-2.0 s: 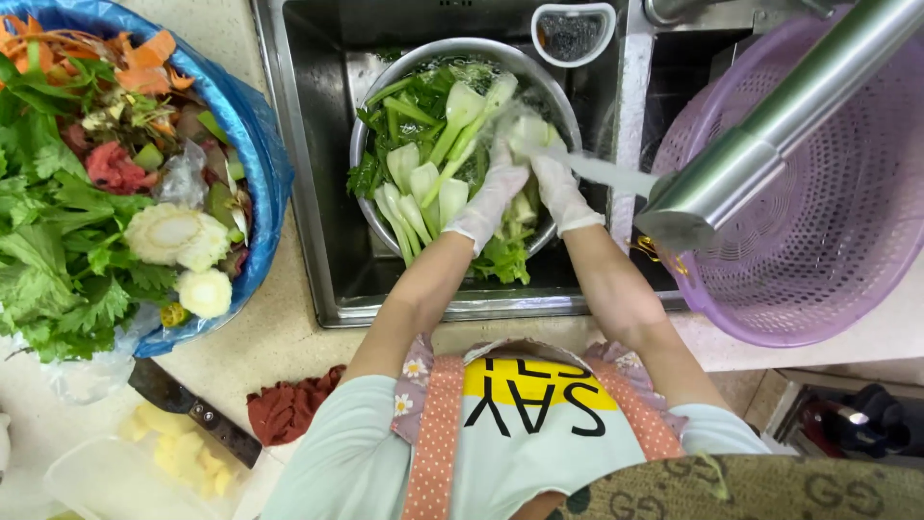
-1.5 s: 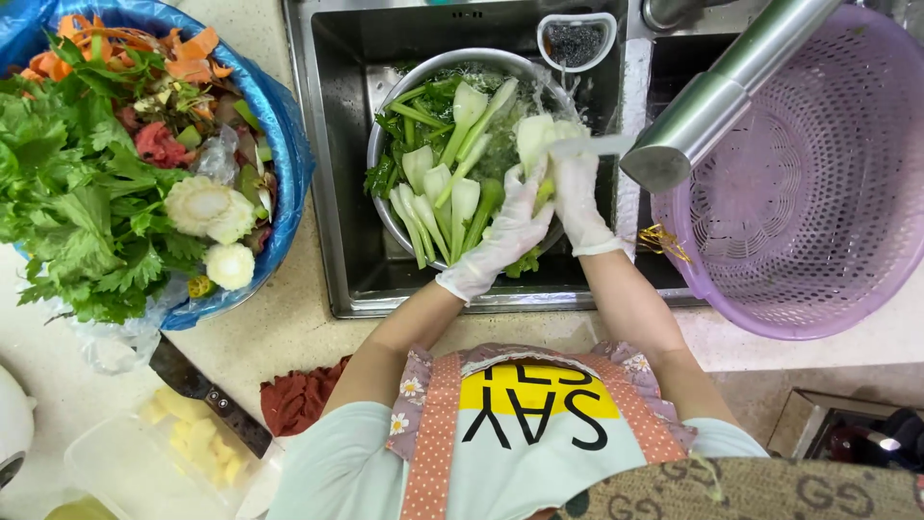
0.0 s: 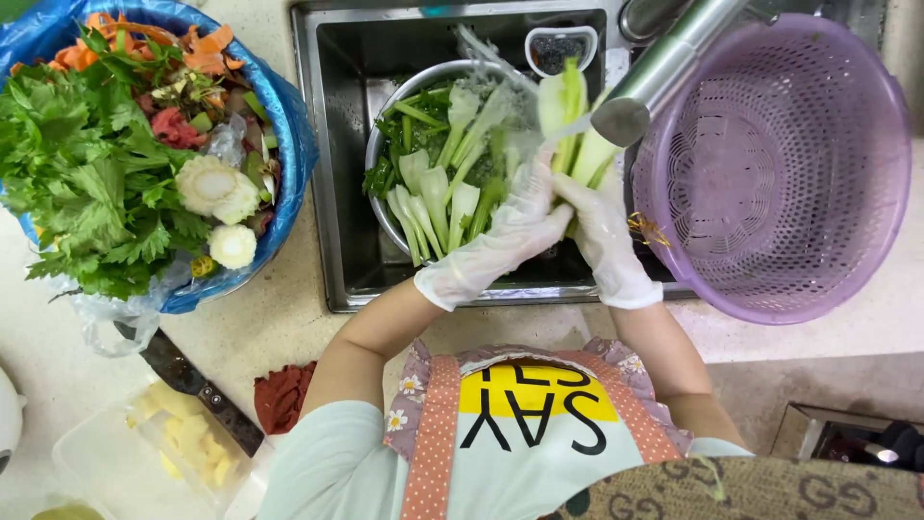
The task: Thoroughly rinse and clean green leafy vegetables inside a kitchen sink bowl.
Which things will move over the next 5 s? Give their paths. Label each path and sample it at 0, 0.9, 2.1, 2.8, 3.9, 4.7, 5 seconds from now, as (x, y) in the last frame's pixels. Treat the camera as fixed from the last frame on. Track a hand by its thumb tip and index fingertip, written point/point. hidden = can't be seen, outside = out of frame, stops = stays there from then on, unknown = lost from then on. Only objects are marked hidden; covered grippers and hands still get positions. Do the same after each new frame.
small bunch of pale celery stalks: (575, 144) (691, 223) stops
bunch of thick celery stalks: hidden hidden hidden hidden (515, 224) (494, 204) (505, 187)
left hand: (564, 206)/(553, 137) (481, 239)/(467, 176) (572, 256)/(568, 253) (495, 119)/(495, 115) (512, 220)/(488, 183) (484, 186)/(468, 154) (500, 177)/(492, 133)
right hand: (552, 175)/(571, 134) (512, 190)/(531, 184) (494, 174)/(526, 162) (452, 249)/(455, 240) (513, 205)/(520, 188) (501, 211)/(530, 198) (477, 261)/(498, 197)

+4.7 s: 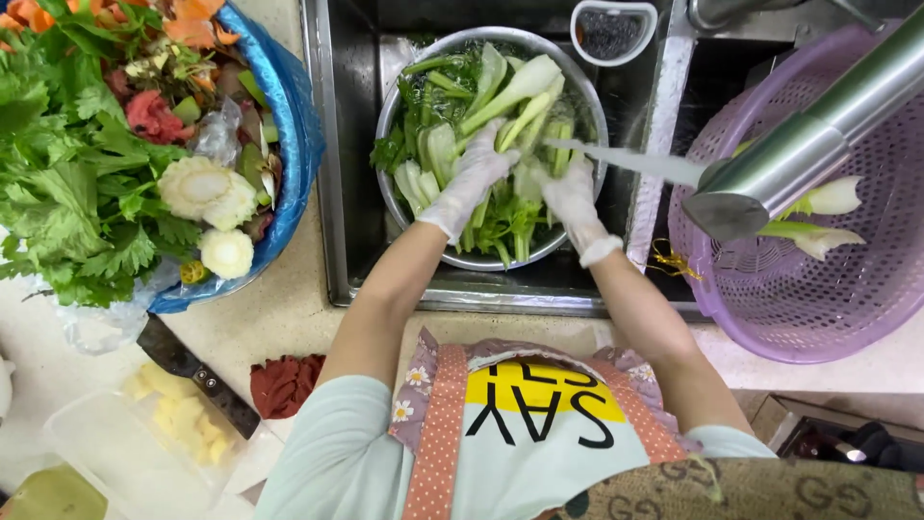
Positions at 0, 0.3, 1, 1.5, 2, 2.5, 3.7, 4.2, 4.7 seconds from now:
bunch of thick celery stalks: (520, 159) (535, 141) (537, 142) (536, 150) (572, 170) (550, 159) (590, 160) outside (817, 199)
left hand: (512, 137)/(497, 99) (531, 129)/(529, 76) (542, 200)/(539, 175) (545, 183)/(522, 118) (575, 199)/(554, 149) (549, 174)/(534, 126) (588, 192)/(579, 120) (922, 229)/outside (493, 241)/(477, 156)
right hand: (528, 167)/(559, 155) (495, 219)/(525, 151) (535, 145)/(537, 130) (537, 151)/(565, 141) (574, 173)/(579, 160) (550, 155)/(547, 146) (585, 175)/(580, 143) outside (602, 214)/(637, 166)

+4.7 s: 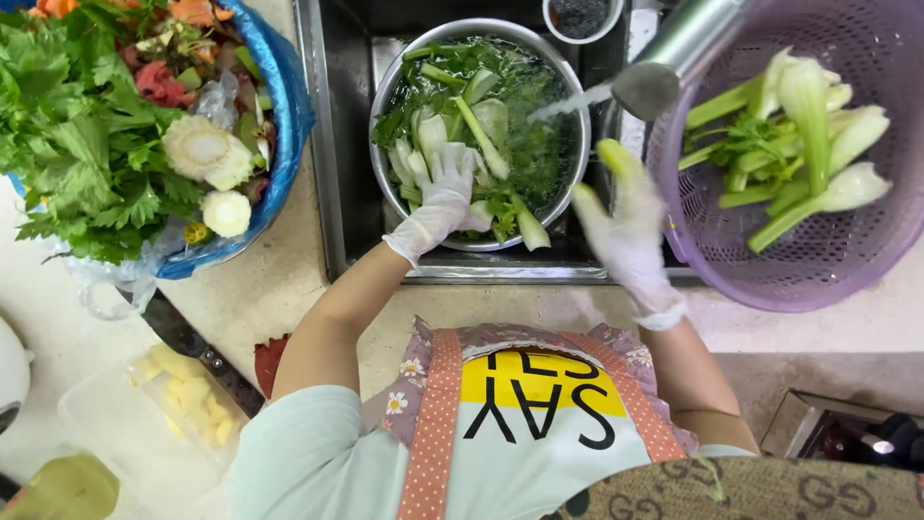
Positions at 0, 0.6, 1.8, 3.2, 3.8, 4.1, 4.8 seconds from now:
bunch of leafy celery stalks: hidden (531, 177) (512, 150) (500, 161) (491, 161) (493, 162) (510, 177)
left hand: (483, 231)/(466, 151) (483, 146)/(471, 119) (503, 127)/(497, 107) (487, 149)/(473, 114) (465, 147)/(453, 126) (460, 132)/(436, 86) (496, 128)/(500, 131)
right hand: (578, 191)/(607, 145) (537, 156)/(543, 144) (519, 141)/(529, 126) (512, 153)/(515, 133) (501, 158)/(520, 145) (493, 151)/(506, 129) (509, 138)/(503, 152)

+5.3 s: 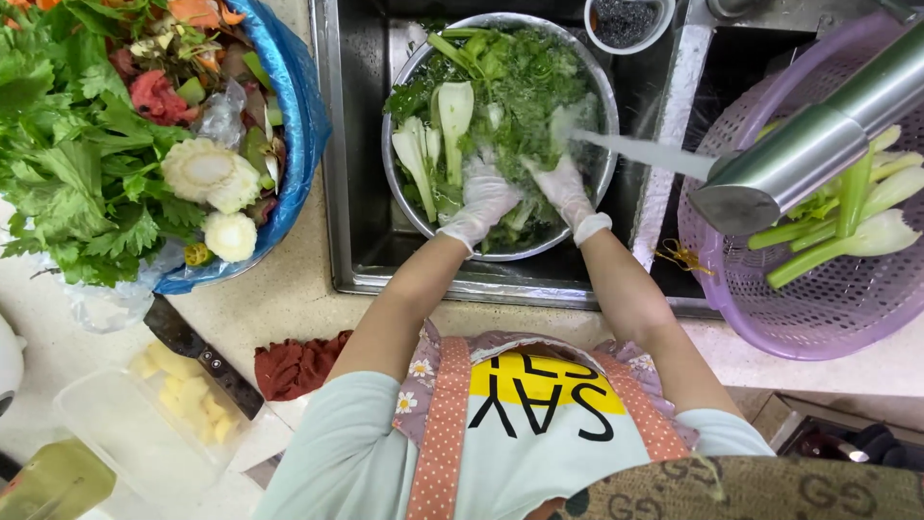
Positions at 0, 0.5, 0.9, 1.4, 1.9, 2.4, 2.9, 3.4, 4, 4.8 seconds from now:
bunch of leafy celery stalks: (525, 137) (572, 174) (545, 165) (557, 167) (717, 162) outside (791, 221) stops
bunch of thin leafy celery stalks: hidden hidden hidden hidden hidden hidden (485, 149) (502, 164) (489, 144) (493, 148)
left hand: (530, 191)/(502, 145) (541, 203)/(545, 153) (527, 176)/(546, 83) (537, 186)/(519, 140) (634, 184)/(647, 123) (853, 224)/outside (447, 145)/(398, 96) (496, 177)/(486, 131) (483, 200)/(461, 139) (498, 169)/(496, 149)
right hand: (523, 153)/(569, 132) (564, 181)/(579, 153) (539, 155)/(560, 146) (549, 171)/(547, 156) (665, 195)/(687, 147) outside (551, 160)/(588, 133) (517, 175)/(535, 142) (489, 180)/(552, 132) (529, 158)/(542, 170)

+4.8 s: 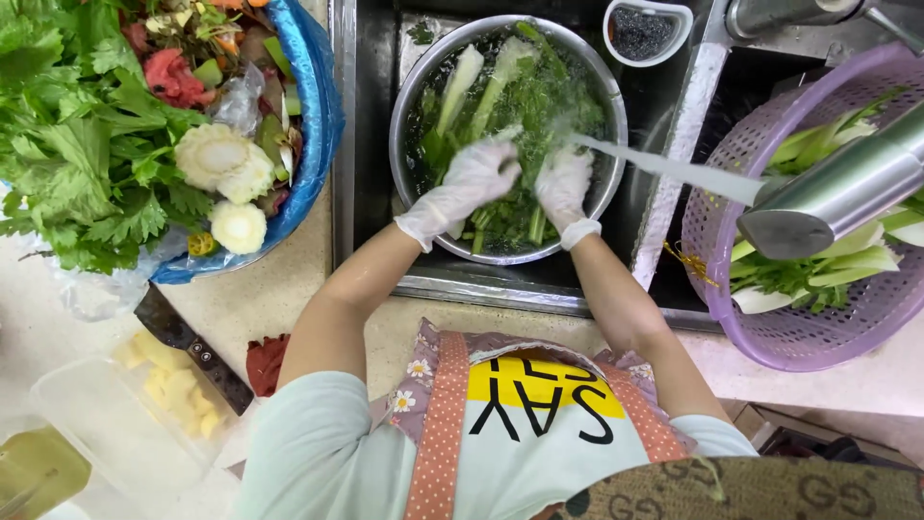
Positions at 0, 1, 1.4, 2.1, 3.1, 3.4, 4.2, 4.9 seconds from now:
bunch of thin leafy celery stalks: (508, 144) (516, 154) (518, 162) (516, 166) (511, 148) stops
left hand: (514, 166)/(511, 145) (530, 174)/(532, 181) (526, 186)/(517, 179) (478, 199)/(457, 173) (489, 182)/(507, 163) (487, 192)/(487, 178) (528, 203)/(524, 197) (542, 180)/(540, 176)
right hand: (543, 156)/(555, 169) (537, 147)/(529, 141) (566, 138)/(555, 144) (532, 191)/(576, 132) (554, 194)/(555, 184) (490, 246)/(512, 230) (537, 191)/(543, 172) (539, 146)/(537, 128)

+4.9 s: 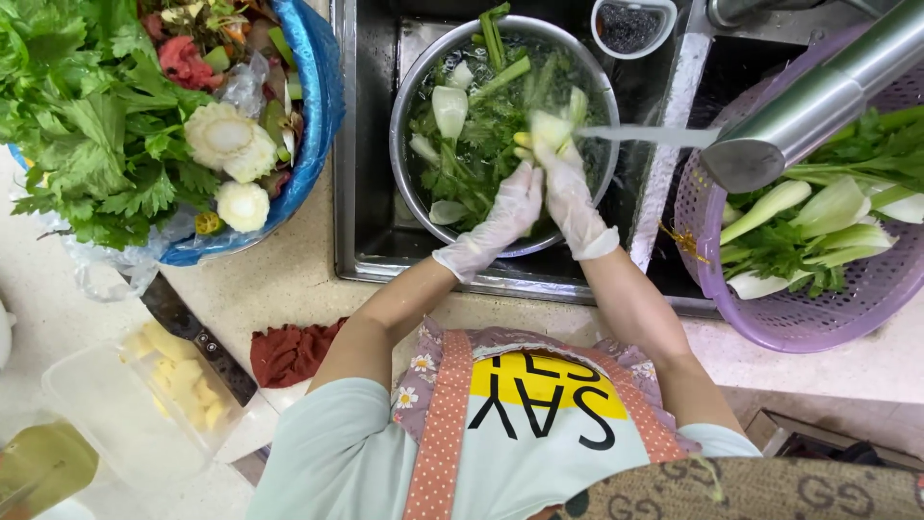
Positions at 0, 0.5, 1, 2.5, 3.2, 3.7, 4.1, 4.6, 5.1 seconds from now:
bunch of thin leafy celery stalks: (505, 137) (512, 138) (564, 178) (516, 163) (525, 176) (517, 146) (514, 151) (565, 167) outside
left hand: (541, 171)/(539, 168) (511, 156)/(479, 101) (544, 184)/(550, 156) (458, 159)/(491, 130) (496, 172)/(478, 124) (511, 141)/(475, 104) (511, 179)/(490, 134) (544, 226)/(529, 169) outside
right hand: (537, 136)/(535, 119) (522, 161)/(565, 132) (572, 188)/(605, 143) (505, 173)/(580, 147) (586, 174)/(612, 156) (527, 169)/(572, 137) (522, 165)/(537, 131) (565, 239)/(602, 159) (817, 298)/(885, 229)

